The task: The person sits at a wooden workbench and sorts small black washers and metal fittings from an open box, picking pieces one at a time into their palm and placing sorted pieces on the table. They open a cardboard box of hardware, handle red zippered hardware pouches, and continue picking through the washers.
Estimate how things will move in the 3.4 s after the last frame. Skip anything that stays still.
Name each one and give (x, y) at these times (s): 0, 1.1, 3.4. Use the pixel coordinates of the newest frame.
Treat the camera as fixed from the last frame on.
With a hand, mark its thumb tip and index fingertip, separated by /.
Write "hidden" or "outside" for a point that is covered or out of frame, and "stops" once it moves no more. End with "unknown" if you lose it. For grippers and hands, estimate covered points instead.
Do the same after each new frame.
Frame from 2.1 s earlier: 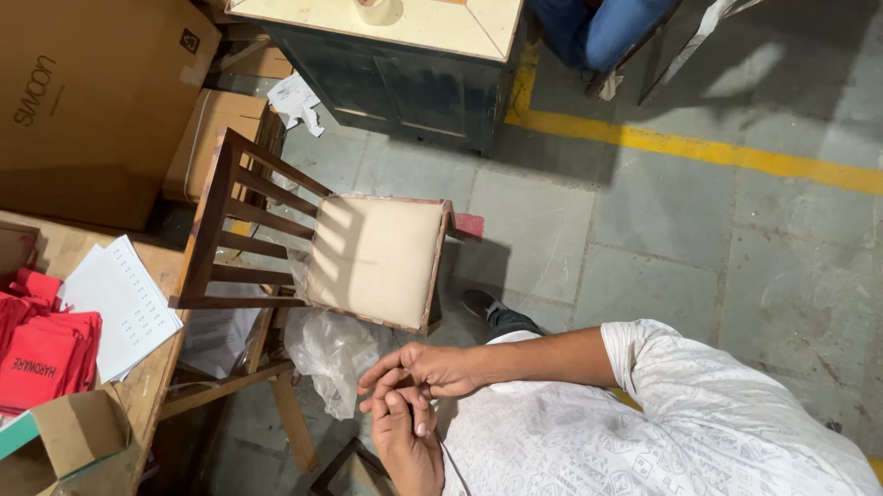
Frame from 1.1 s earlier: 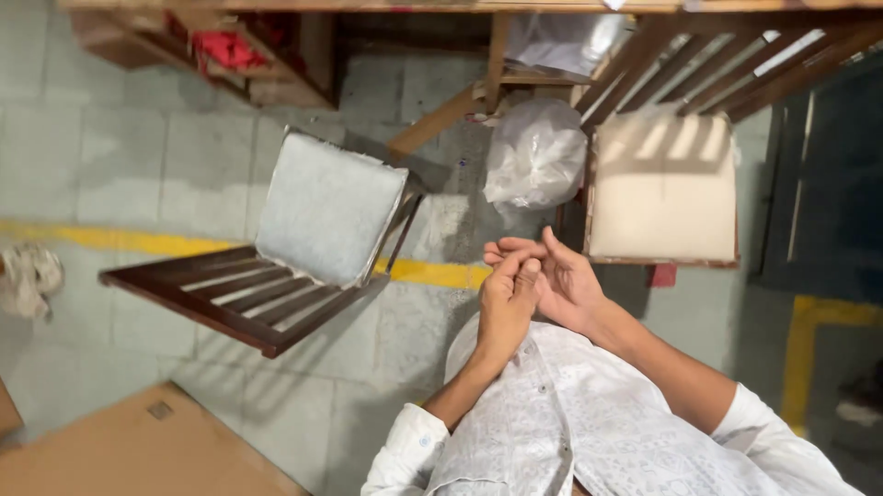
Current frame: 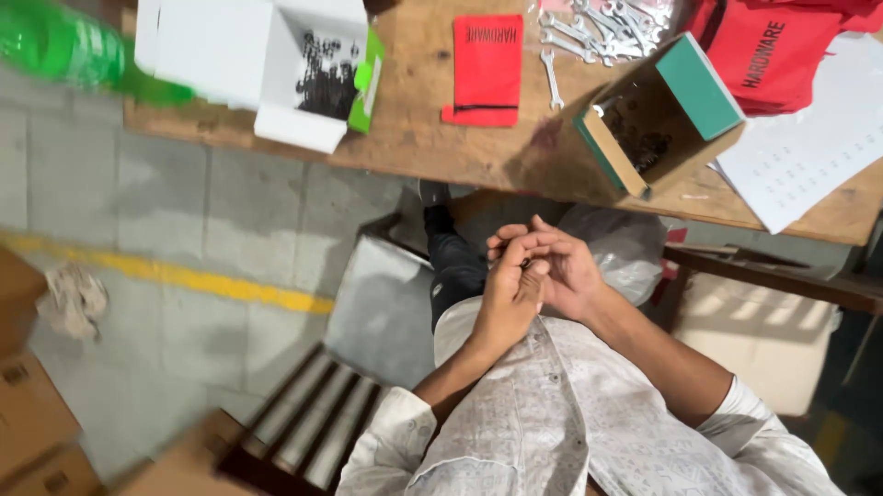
left hand: (544, 260)/(554, 243) (467, 97)/(471, 91) (433, 50)/(436, 78)
right hand: (539, 220)/(506, 235) (504, 89)/(516, 95) (476, 93)/(468, 73)

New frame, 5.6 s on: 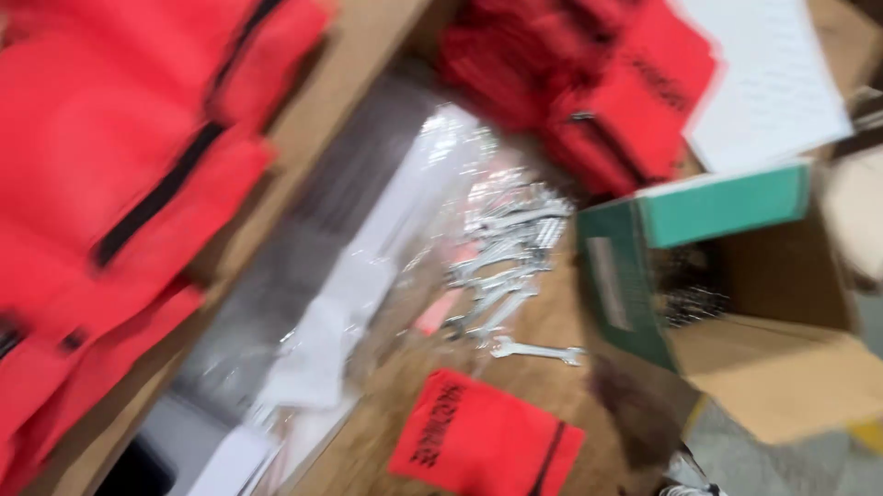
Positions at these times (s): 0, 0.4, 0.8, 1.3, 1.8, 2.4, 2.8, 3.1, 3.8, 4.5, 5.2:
right hand: (558, 427)/(550, 414) (543, 400)/(536, 387) (518, 300)/(514, 289) (560, 333)/(552, 323) outside outside outside outside outside outside outside

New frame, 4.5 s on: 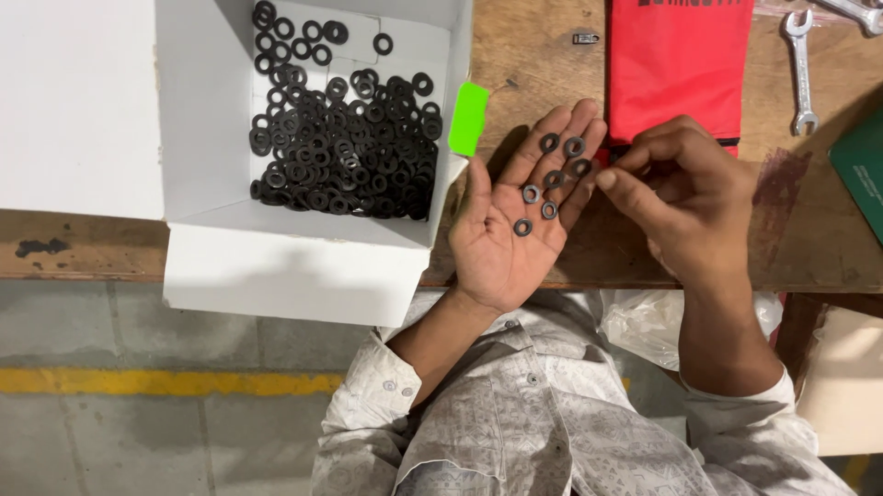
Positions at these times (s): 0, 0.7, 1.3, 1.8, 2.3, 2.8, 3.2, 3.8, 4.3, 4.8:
red zippered HARDWARE pouch: (676, 63) (676, 63) (676, 63) (676, 63) (676, 63) (676, 63) (676, 63) (676, 63) (726, 40) (766, 63)
handful of black washers: (550, 180) (526, 200) (539, 198) (574, 176) (580, 177) (567, 186) (574, 186) (697, 211) (756, 233) (768, 210)
single black washer: hidden hidden hidden (605, 219) (567, 233) (562, 242) (568, 234) hidden hidden hidden
left hand: (470, 151)/(563, 108) (464, 150)/(534, 156) (472, 154)/(541, 144) (481, 146)/(584, 106) (475, 148)/(592, 99) (454, 165)/(575, 107) (477, 147)/(585, 102) (763, 185)/(777, 161) (714, 150)/(739, 109) (806, 147)/(821, 128)
right hand: (602, 179)/(620, 169) (452, 138)/(413, 112) (333, 71)/(355, 95) (616, 232)/(626, 222) (606, 266)/(586, 236) (589, 244)/(561, 214) (687, 198)/(692, 167) (677, 169)/(642, 154) (801, 202)/(761, 178) (817, 177)/(801, 173)

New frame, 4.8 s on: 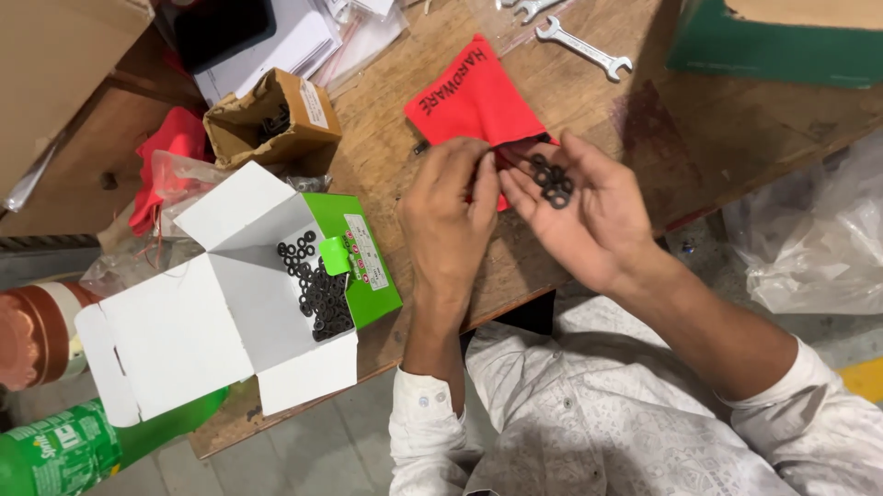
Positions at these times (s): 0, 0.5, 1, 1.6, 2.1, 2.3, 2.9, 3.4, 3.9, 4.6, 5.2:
red zippered HARDWARE pouch: (476, 107) (465, 113) (461, 127) (456, 139) (481, 155) (467, 163) stops
teal and brown cardboard box: (780, 34) (780, 34) (780, 34) (780, 34) outside (778, 57) (781, 58) (803, 46) (817, 44) (812, 43) (808, 40)
handful of black washers: (550, 180) (504, 160) hidden hidden hidden hidden hidden hidden hidden hidden hidden
small dark metal fittings: hidden hidden hidden hidden hidden hidden hidden hidden hidden (712, 77) (685, 102)
left hand: (485, 157)/(479, 144) (469, 144)/(464, 131) (448, 172)/(442, 157) (412, 171)/(404, 158) (534, 199)/(524, 178) (577, 174)/(571, 133) (676, 166)/(658, 121) (668, 171)/(644, 127) (663, 175)/(641, 136) (659, 170)/(642, 126) (652, 160)/(636, 100)
right hand: (573, 133)/(538, 150) (537, 105)/(499, 109) (526, 87)/(432, 117) (450, 212)/(427, 168) (850, 88)/outside (740, 180)/(750, 129) (784, 139)/(776, 86) (741, 71)/(705, 38) (707, 102)/(685, 91) (719, 91)/(707, 66) (713, 122)/(699, 89)

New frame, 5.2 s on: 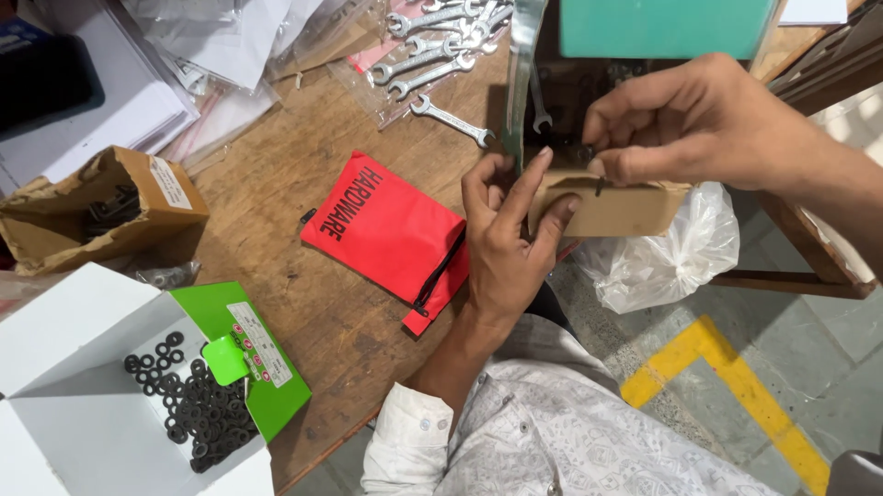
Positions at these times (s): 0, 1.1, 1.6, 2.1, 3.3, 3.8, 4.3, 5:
left hand: (572, 204)/(547, 155) (576, 207)/(547, 160) (579, 203)/(549, 158) (582, 203)/(553, 156) (584, 194)/(556, 150) (582, 196)/(553, 153) (586, 196)/(557, 153) (594, 199)/(564, 154)
right hand: (613, 166)/(592, 139) (576, 138)/(545, 128) (563, 140)/(546, 117) (566, 130)/(532, 123) (566, 114)/(556, 100) (561, 121)/(559, 107) (558, 121)/(547, 107) (567, 119)/(561, 92)

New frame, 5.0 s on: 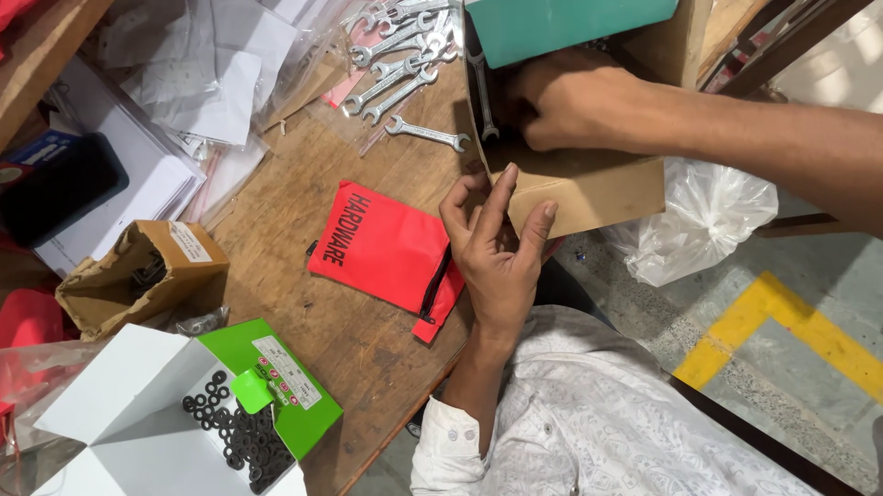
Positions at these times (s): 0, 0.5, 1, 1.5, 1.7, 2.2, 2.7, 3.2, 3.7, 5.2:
right hand: (532, 124)/(524, 97) (520, 126)/(515, 114) (519, 89)/(522, 105) (528, 119)/(545, 96) (527, 98)/(538, 87) (528, 98)/(521, 104) (548, 133)/(549, 127) (559, 131)/(551, 119) (516, 89)/(541, 101) (570, 138)/(544, 145)

